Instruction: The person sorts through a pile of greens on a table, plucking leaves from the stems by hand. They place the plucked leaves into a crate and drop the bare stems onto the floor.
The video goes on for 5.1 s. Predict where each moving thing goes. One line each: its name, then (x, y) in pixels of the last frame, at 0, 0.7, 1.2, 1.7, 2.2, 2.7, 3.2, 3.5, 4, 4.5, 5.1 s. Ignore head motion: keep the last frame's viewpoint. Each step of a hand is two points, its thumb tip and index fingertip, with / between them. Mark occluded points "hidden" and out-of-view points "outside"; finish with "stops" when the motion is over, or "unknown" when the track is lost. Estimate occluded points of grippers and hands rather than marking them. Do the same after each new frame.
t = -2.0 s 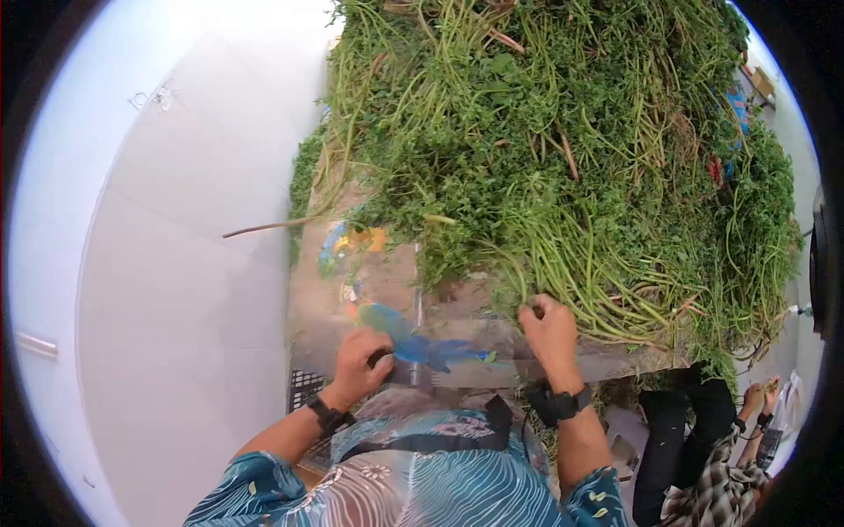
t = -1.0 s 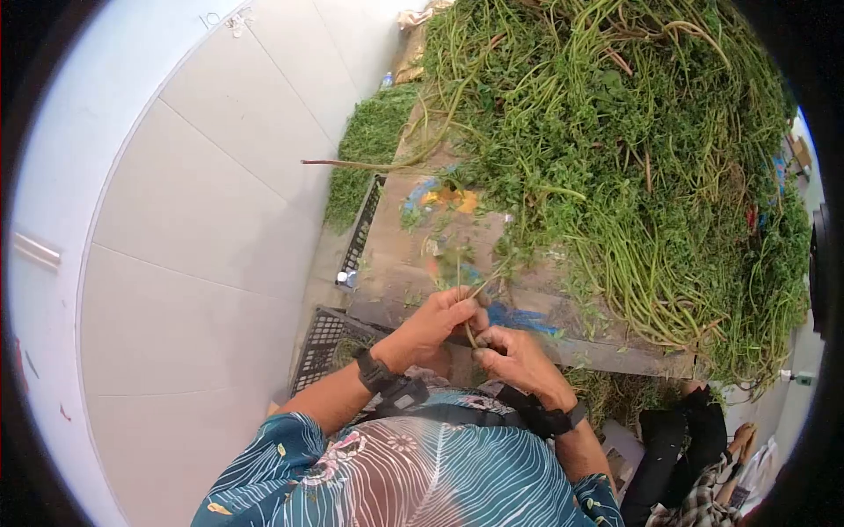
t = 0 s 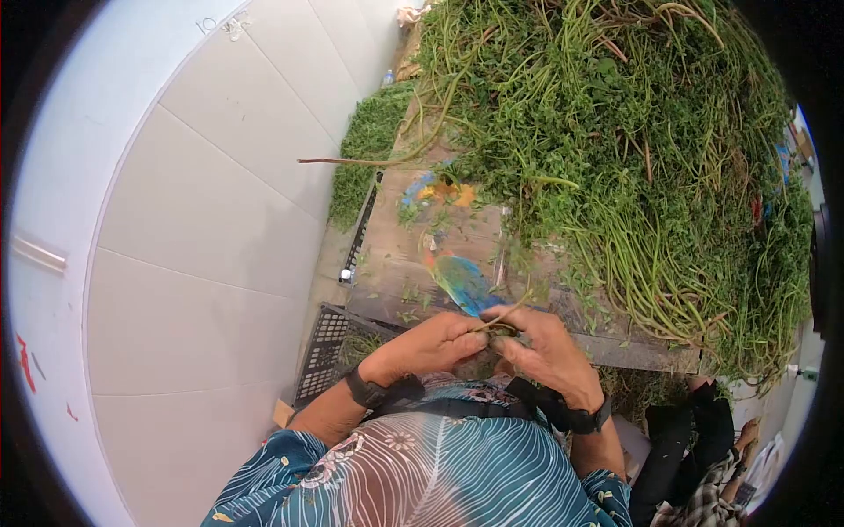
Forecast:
thin leafy green sprig: (493, 320) (492, 310) (501, 300) (491, 308) (502, 318) (499, 317) (491, 322) (486, 323) (463, 295) (501, 297) (482, 298)
handful of green leaves: hidden hidden hidden (564, 295) (548, 309) (555, 305) (572, 308) (584, 309) (604, 312) (537, 295) (503, 324)
left hand: (486, 340)/(484, 353) (482, 323)/(466, 333) (488, 318)/(479, 328) (482, 324)/(471, 333) (487, 333)/(487, 330) (483, 324)/(493, 319) (478, 329)/(484, 321) (465, 325)/(474, 318) (441, 276)/(449, 283) (485, 305)/(487, 294) (481, 299)/(481, 288)
right hand: (499, 342)/(492, 315) (534, 300)/(531, 290) (510, 311)/(501, 296) (567, 294)/(564, 272) (532, 307)/(530, 298) (553, 287)/(549, 283) (510, 334)/(509, 318) (518, 336)/(513, 327) (606, 290)/(599, 283) (527, 290)/(519, 289) (496, 326)/(489, 308)

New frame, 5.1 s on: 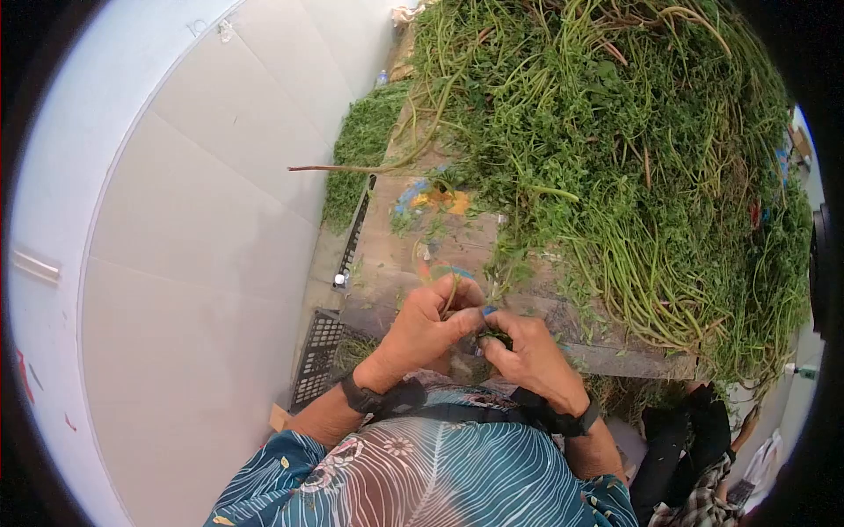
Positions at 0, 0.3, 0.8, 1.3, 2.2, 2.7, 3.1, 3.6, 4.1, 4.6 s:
thin leafy green sprig: (477, 314) (475, 295) (486, 302) (484, 306) (487, 317) (486, 314) (491, 323) (488, 320) (486, 320) (496, 320)
handful of green leaves: (498, 339) (545, 303) (512, 321) (511, 320) (512, 324) (519, 339) (512, 335) (542, 323) (513, 333) (548, 320)
left hand: (476, 316)/(476, 304) (463, 303)/(471, 294) (471, 308)/(473, 310) (477, 312)/(476, 317) (481, 329)/(473, 321) (475, 326)/(471, 326) (481, 335)/(481, 333) (472, 331)/(471, 327) (478, 331)/(475, 323) (485, 330)/(484, 325)
right hand: (492, 341)/(484, 322) (540, 303)/(528, 289) (493, 319)/(491, 301) (499, 320)/(492, 314) (505, 318)/(494, 316) (518, 319)/(509, 317) (512, 317)/(502, 305) (531, 319)/(528, 303) (503, 332)/(497, 321) (544, 325)/(537, 313)

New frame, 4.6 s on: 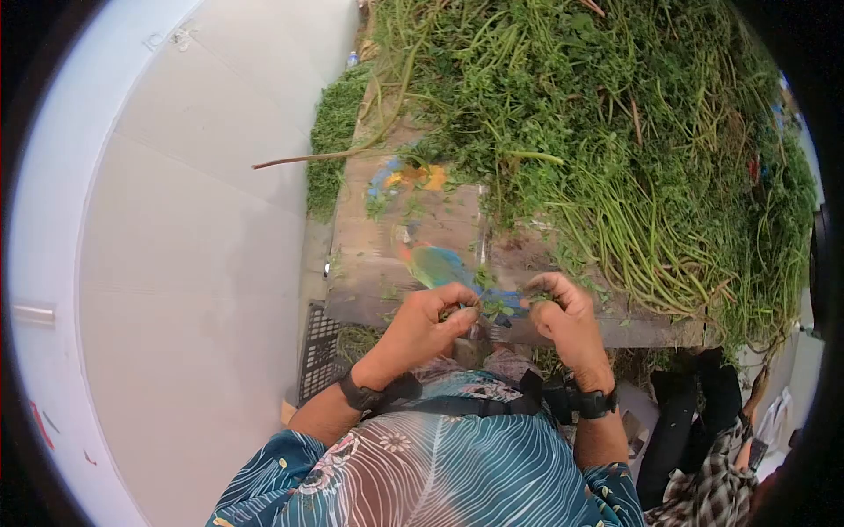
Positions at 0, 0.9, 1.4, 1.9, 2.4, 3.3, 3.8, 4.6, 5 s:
thin leafy green sprig: (483, 303) (504, 332) (480, 327) (464, 329) (383, 320) (278, 362) hidden hidden hidden
handful of green leaves: (541, 298) (515, 324) (494, 329) (529, 295) (527, 310) (445, 306) (364, 311) hidden hidden
left hand: (472, 316)/(471, 309) (492, 342)/(494, 339) (473, 340)/(473, 329) (455, 313)/(461, 316) (360, 270)/(373, 271) (267, 348)/(269, 344) (315, 362)/(318, 355) (291, 315)/(298, 308) (393, 295)/(403, 293)
right hand: (537, 303)/(528, 291) (518, 332)/(509, 331) (500, 335)/(495, 320) (550, 286)/(541, 276) (531, 276)/(516, 279) (438, 276)/(430, 278) (354, 285)/(350, 290) (392, 270)/(388, 270) (519, 293)/(510, 283)

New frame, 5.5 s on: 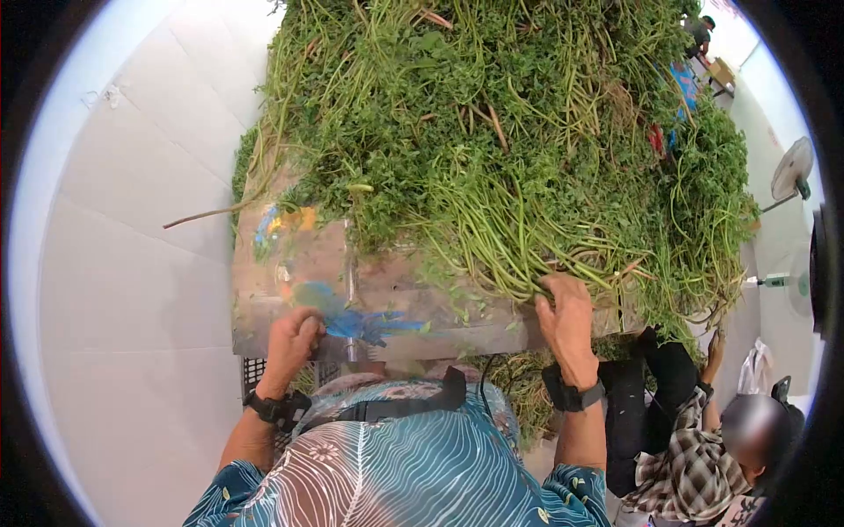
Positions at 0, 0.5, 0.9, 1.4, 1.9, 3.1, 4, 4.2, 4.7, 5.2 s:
long branching leafy stem: (512, 267) (453, 263) (405, 273) (381, 321) (280, 287) (65, 243) (299, 256) (298, 259) (300, 255) (302, 247)
left hand: (313, 322)/(321, 319) (335, 333)/(341, 317) (413, 353)/(421, 331) (343, 344)/(350, 326) (282, 330)/(282, 300) (61, 340)/(57, 331) (286, 302)/(291, 295) (292, 306)/(298, 296) (299, 314)/(312, 312) (310, 312)/(323, 324)
right hand: (543, 300)/(547, 284) (476, 305)/(474, 288) (451, 361)/(445, 333) (520, 340)/(510, 319) (381, 411)/(368, 392) (472, 235)/(470, 229) (342, 313)/(334, 313) (330, 283)/(326, 287) (335, 274)/(325, 280) (301, 285)/(293, 293)

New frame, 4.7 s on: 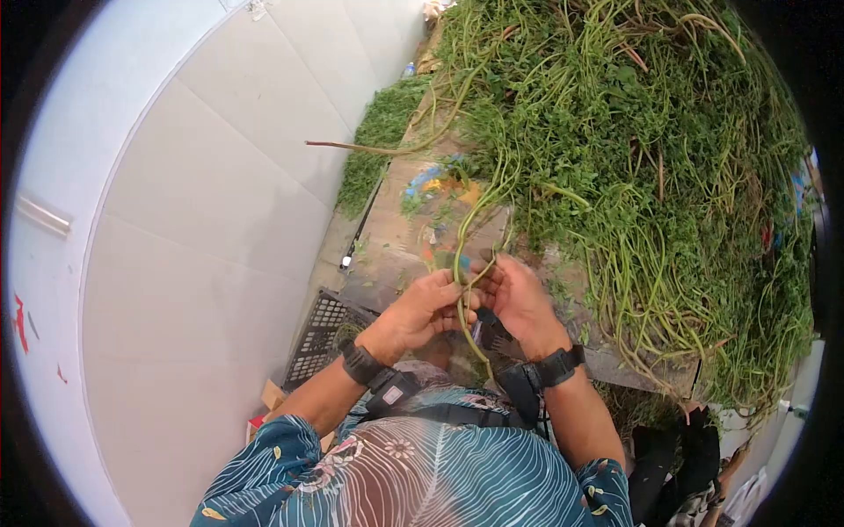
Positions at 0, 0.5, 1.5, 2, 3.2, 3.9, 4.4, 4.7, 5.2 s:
long branching leafy stem: (467, 224) (475, 217) (515, 217) (514, 218) (532, 231) (529, 229) (519, 236) (528, 235) (533, 257)
bare stem piece with brown end: hidden hidden hidden hidden (497, 317) (513, 314) (510, 310) (513, 328) (545, 353)
left hand: (459, 281)/(467, 284) (462, 284)/(468, 299) (465, 284)/(471, 303) (483, 323)/(477, 326) (483, 271)/(489, 269) (509, 274)/(521, 274) (509, 257)/(520, 259) (520, 263)/(531, 269) (525, 276)/(535, 286)
right hand: (501, 255)/(487, 258) (480, 254)/(464, 258) (506, 231)/(488, 231) (506, 242)/(495, 251) (542, 288)/(531, 286) (528, 313)/(519, 314) (530, 342)/(525, 324) (527, 356)/(518, 357) (535, 393)/(527, 388)

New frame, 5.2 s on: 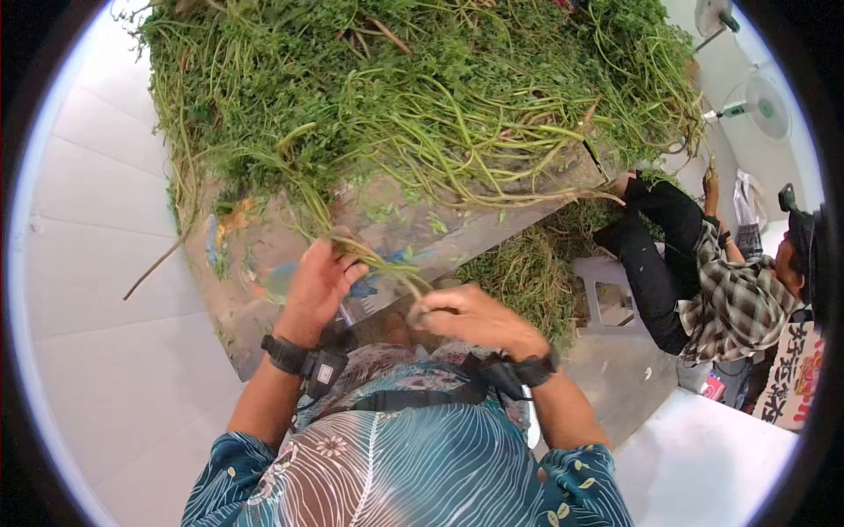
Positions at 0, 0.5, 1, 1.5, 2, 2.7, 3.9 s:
long branching leafy stem: (316, 215) (332, 206) (310, 203) (42, 273) (323, 225) (352, 223) (353, 214)
bare stem piece with brown end: (404, 281) (590, 291) hidden hidden hidden hidden hidden
left hand: (324, 237)/(344, 234) (343, 237)/(355, 234) (299, 234)/(306, 230) (94, 350)/(93, 336) (376, 267)/(384, 258) (358, 271)/(370, 260) (391, 274)/(396, 284)
right hand: (427, 323)/(420, 323) (588, 304)/(581, 301) (564, 284)/(563, 292) (538, 266)/(532, 275) (466, 273)/(452, 251) (439, 261)/(426, 261) (423, 244)/(416, 228)

